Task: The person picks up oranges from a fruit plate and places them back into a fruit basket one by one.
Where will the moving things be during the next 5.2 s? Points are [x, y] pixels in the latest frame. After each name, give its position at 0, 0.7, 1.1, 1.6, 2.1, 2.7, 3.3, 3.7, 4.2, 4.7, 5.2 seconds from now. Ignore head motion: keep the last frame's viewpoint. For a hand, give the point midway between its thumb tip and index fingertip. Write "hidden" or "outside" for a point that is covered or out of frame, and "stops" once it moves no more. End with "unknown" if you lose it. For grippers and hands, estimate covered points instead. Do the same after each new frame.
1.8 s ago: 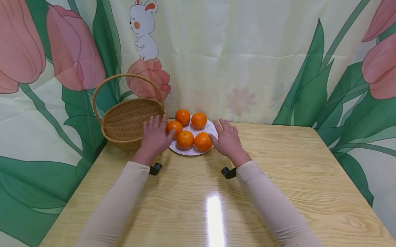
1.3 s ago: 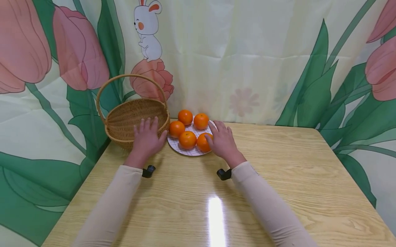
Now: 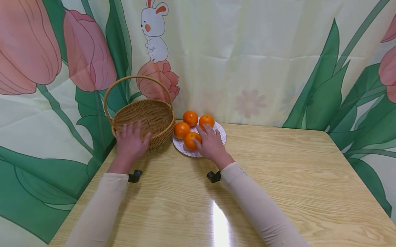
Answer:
orange: [192, 141] [192, 141] [192, 141] [192, 141] [190, 141] [189, 142] [185, 137] [181, 130] [175, 119] [168, 116] [158, 116]
left hand: [145, 127] [136, 127] [131, 128] [124, 128] [120, 128] [121, 129] stops
right hand: [197, 134] [193, 136] [191, 137] [188, 138] [188, 141] [188, 143] [186, 139] [182, 133] [177, 122] [171, 118] [162, 121]

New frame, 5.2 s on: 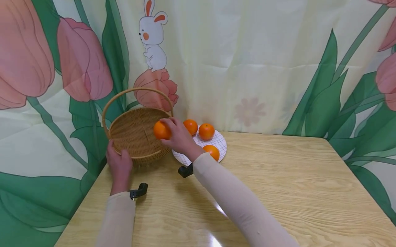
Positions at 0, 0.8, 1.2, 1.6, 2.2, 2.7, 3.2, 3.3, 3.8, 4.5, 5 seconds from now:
orange: [163, 130] [154, 140] [152, 144] [151, 146] [143, 142] stops
right hand: [162, 130] [154, 141] [153, 143] [154, 147] [152, 148] [155, 143] [160, 136] [161, 134] [174, 130] [180, 138] [181, 141]

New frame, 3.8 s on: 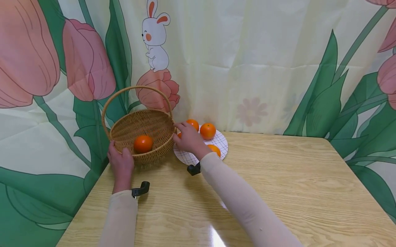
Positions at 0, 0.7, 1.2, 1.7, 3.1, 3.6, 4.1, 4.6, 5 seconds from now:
orange: [184, 139] [182, 139] [183, 141] [184, 141] [186, 136] [183, 134] [177, 128] [169, 127] [162, 128]
right hand: [175, 130] [181, 138] [182, 140] [183, 141] [187, 135] [184, 133] [178, 128] [169, 127] [162, 127]

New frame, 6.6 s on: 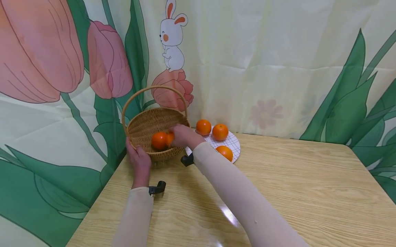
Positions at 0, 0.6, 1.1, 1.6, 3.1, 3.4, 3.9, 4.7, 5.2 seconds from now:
orange: [224, 155] [224, 155] [224, 155] [224, 155] [224, 156] [224, 155] [222, 155] [211, 139] [204, 130]
right hand: [170, 139] [175, 134] [187, 135] [198, 138] [218, 149] [219, 154] [218, 156] [208, 139] [201, 129]

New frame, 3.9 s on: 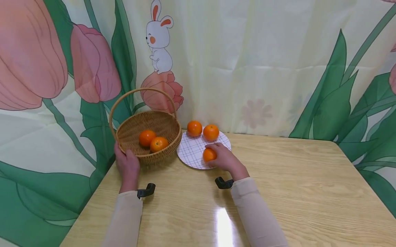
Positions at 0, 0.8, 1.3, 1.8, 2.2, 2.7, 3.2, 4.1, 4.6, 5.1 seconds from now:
orange: [210, 156] [199, 140] [192, 131] [181, 126] [174, 127] [166, 128] [164, 132] [166, 140] [162, 142] [162, 142]
right hand: [208, 157] [197, 140] [190, 131] [178, 126] [170, 125] [162, 126] [161, 131] [163, 138] [167, 135] [175, 131]

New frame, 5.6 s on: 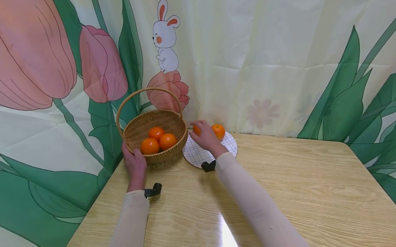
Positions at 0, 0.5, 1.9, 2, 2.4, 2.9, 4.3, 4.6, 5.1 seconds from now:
orange: [217, 132] [217, 132] [215, 131] [215, 131] [215, 131] [215, 133] [205, 132] [202, 131] [198, 130]
right hand: [191, 128] [200, 127] [213, 130] [213, 130] [214, 131] [214, 133] [204, 131] [201, 130] [197, 129]

